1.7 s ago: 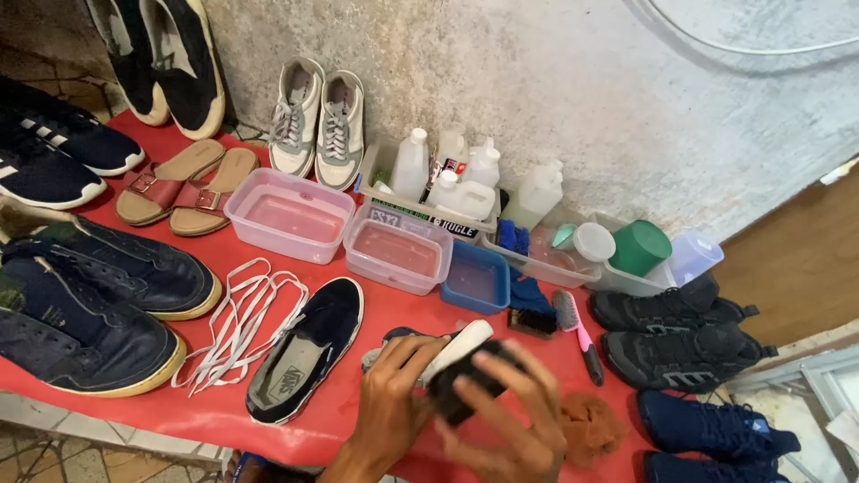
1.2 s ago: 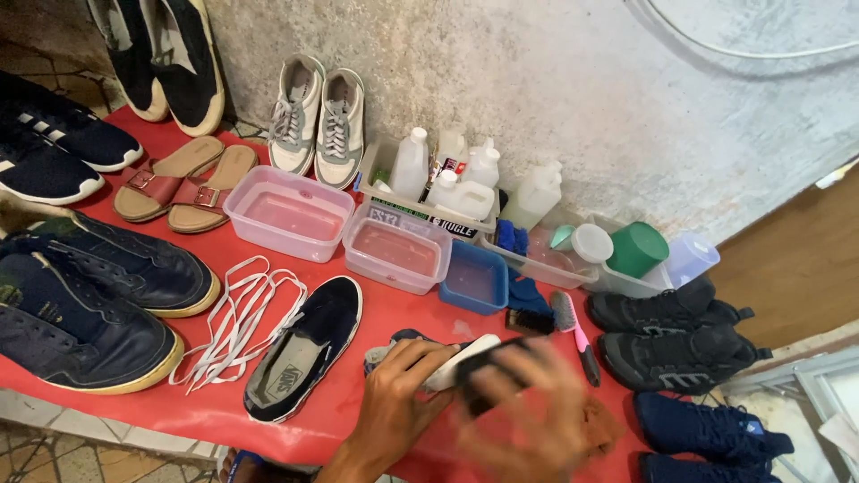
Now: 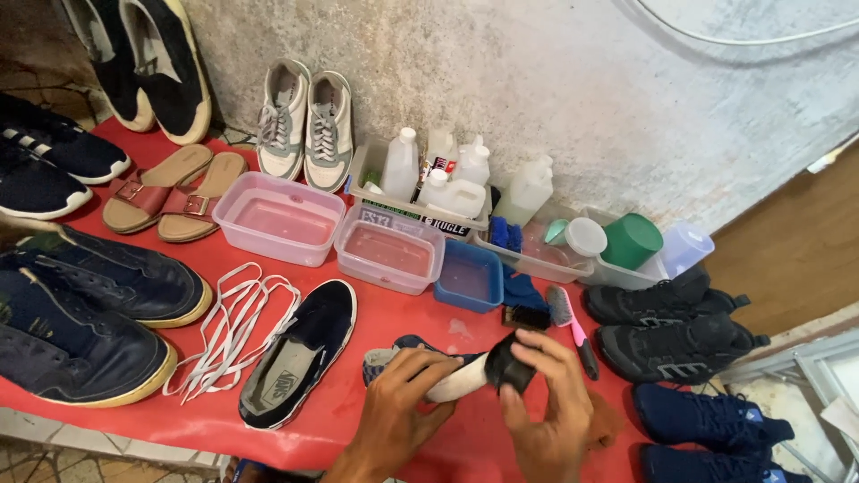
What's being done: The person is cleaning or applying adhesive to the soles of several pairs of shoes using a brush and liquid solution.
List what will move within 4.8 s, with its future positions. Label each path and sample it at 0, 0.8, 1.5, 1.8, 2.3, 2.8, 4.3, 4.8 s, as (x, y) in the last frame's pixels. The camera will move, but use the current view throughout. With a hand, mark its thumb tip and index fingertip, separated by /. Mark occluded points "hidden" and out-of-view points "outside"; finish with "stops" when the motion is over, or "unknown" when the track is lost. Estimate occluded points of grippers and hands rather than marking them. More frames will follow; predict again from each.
navy slip-on shoe with checkered side: (429, 373) (438, 369) (433, 364) (434, 370) (429, 360) (427, 352) (431, 349) (416, 349)
left hand: (450, 407)/(461, 365) (445, 408)/(459, 369) (440, 402)/(455, 359) (436, 406)/(458, 357) (431, 391)/(454, 362) (427, 376)/(446, 347) (435, 390)/(459, 367) (422, 381)/(453, 351)
right hand: (499, 388)/(514, 349) (506, 395)/(510, 356) (497, 395)/(502, 358) (494, 407)/(502, 367) (492, 396)/(506, 352) (479, 385)/(489, 352) (501, 416)/(502, 374) (489, 397)/(496, 358)

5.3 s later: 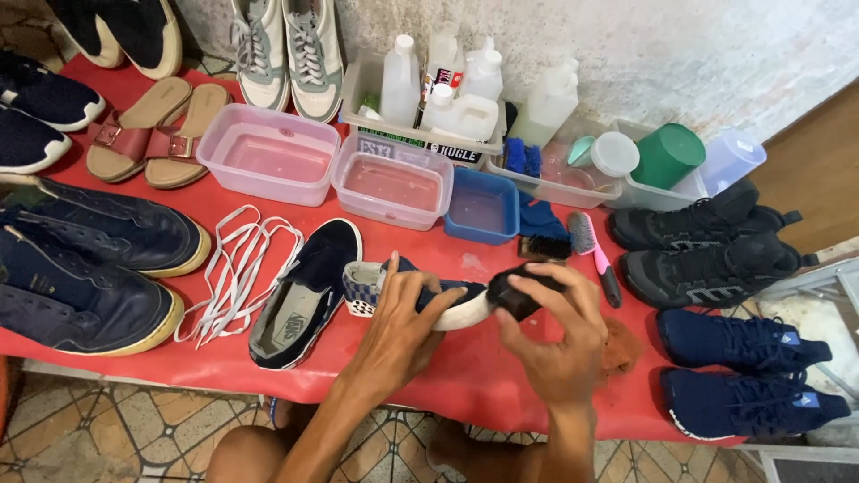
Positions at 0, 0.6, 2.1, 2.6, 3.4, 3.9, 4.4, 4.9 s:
black scrubbing brush: (521, 291) (524, 297) (495, 304) (475, 323) (504, 301) (498, 309) (501, 314) (518, 292)
left hand: (438, 325)/(462, 289) (438, 324)/(463, 285) (445, 332)/(457, 297) (441, 327)/(448, 295) (439, 328)/(453, 298) (442, 330)/(454, 295) (442, 333)/(453, 299) (436, 331)/(450, 304)
right hand: (498, 315)/(512, 279) (489, 324)/(507, 291) (465, 331)/(466, 304) (455, 364)/(453, 331) (467, 333)/(473, 302) (460, 336)/(464, 313) (470, 348)/(478, 320) (505, 311)/(519, 281)

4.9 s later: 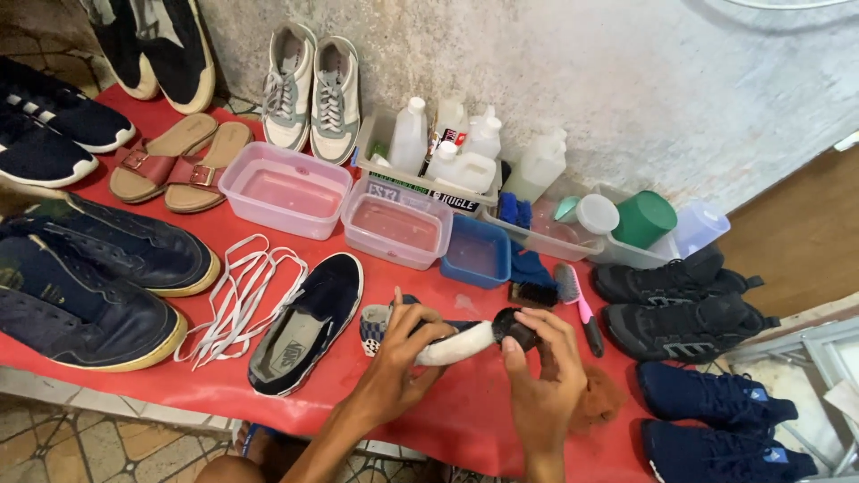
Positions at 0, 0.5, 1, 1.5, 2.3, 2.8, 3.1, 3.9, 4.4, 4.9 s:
black scrubbing brush: (517, 329) (509, 333) (508, 332) (494, 329) (509, 341) (509, 335) (501, 329) (514, 348) (512, 343) (514, 338)
right hand: (505, 346)/(518, 318) (508, 350)/(511, 323) (515, 346)/(510, 322) (506, 336)/(500, 318) (512, 364)/(510, 331) (503, 343)/(503, 323) (505, 341)/(500, 321) (518, 367)/(513, 338) (496, 369)/(508, 335) (499, 357)/(511, 328)

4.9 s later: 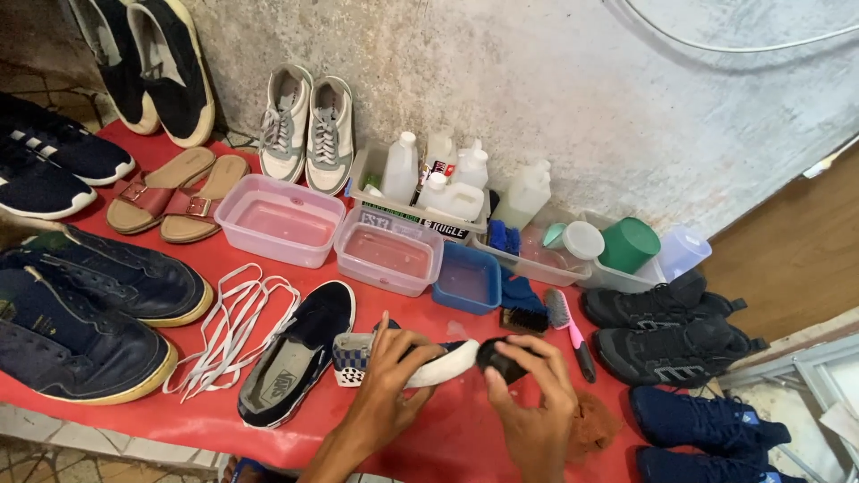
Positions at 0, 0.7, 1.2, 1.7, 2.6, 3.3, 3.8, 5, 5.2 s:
navy slip-on shoe with checkered side: (405, 360) (409, 364) (408, 363) (406, 360) (381, 386) (380, 389) (376, 393) (383, 393) (385, 394)
black scrubbing brush: (502, 360) (510, 366) (477, 382) (508, 364) (474, 363) (479, 352) (459, 364) (482, 355) (480, 355)
left hand: (432, 382)/(446, 353) (435, 389)/(452, 361) (438, 394)/(452, 358) (435, 386)/(441, 353) (426, 385)/(424, 358) (424, 390)/(426, 359) (423, 391)/(425, 364) (428, 396)/(428, 375) (431, 394)/(431, 371)
right hand: (488, 378)/(499, 349) (481, 384)/(489, 352) (444, 415)/(444, 378) (476, 391)/(486, 356) (464, 376)/(466, 355) (459, 361)/(468, 339) (443, 383)/(443, 357) (472, 359)/(470, 349) (481, 358)/(472, 348)

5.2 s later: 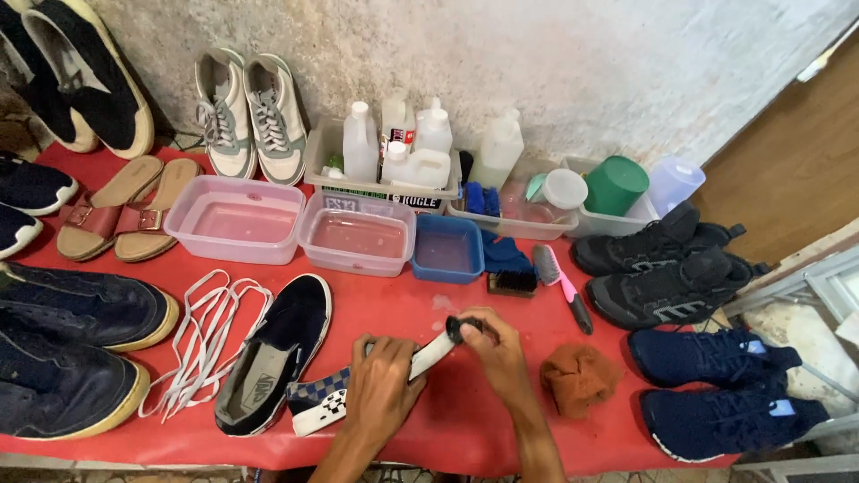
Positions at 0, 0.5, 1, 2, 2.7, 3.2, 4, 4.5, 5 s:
black scrubbing brush: (466, 327) (470, 327) (459, 340) (445, 351) (466, 333) (464, 335) (465, 334) (465, 335) (460, 339)
right hand: (466, 331)/(457, 322) (486, 326)/(474, 315) (453, 349)/(446, 336) (433, 375)/(429, 354) (469, 331)/(459, 326) (469, 330)/(458, 326) (468, 329)/(458, 326) (474, 329)/(462, 324) (458, 346)/(450, 333)

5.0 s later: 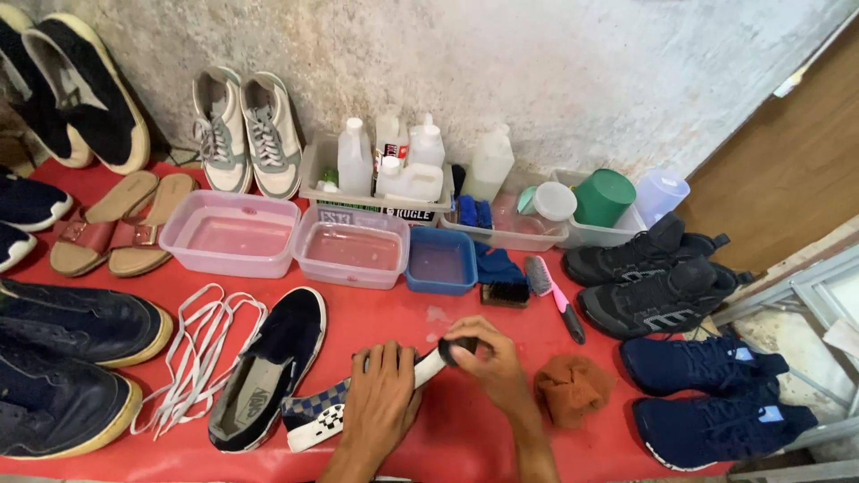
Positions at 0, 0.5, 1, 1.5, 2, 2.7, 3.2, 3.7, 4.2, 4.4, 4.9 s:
black scrubbing brush: (458, 349) (470, 335) (480, 335) (460, 343) (458, 353) (511, 333) (518, 339) stops
orange-brown cloth: (572, 390) (572, 390) (572, 390) (572, 390) (572, 390) (572, 390) (572, 390) (534, 372) (441, 355) (444, 340) (410, 347)
left hand: (415, 384)/(410, 359) (415, 380)/(411, 355) (418, 379)/(409, 354) (420, 380)/(410, 355) (419, 381)/(412, 356) (417, 392)/(410, 362) (413, 395)/(410, 356) (409, 392)/(400, 356) (408, 392)/(398, 356) (408, 391)/(400, 356) (402, 392)/(388, 333)
right hand: (455, 355)/(447, 343) (484, 334)/(468, 323) (512, 320)/(492, 316) (465, 339)/(452, 335) (450, 362)/(445, 349) (481, 333)/(498, 324) (518, 352)/(575, 335) (570, 362)/(556, 358) (458, 344)/(440, 334) (453, 346)/(434, 339) (424, 358)/(415, 332)

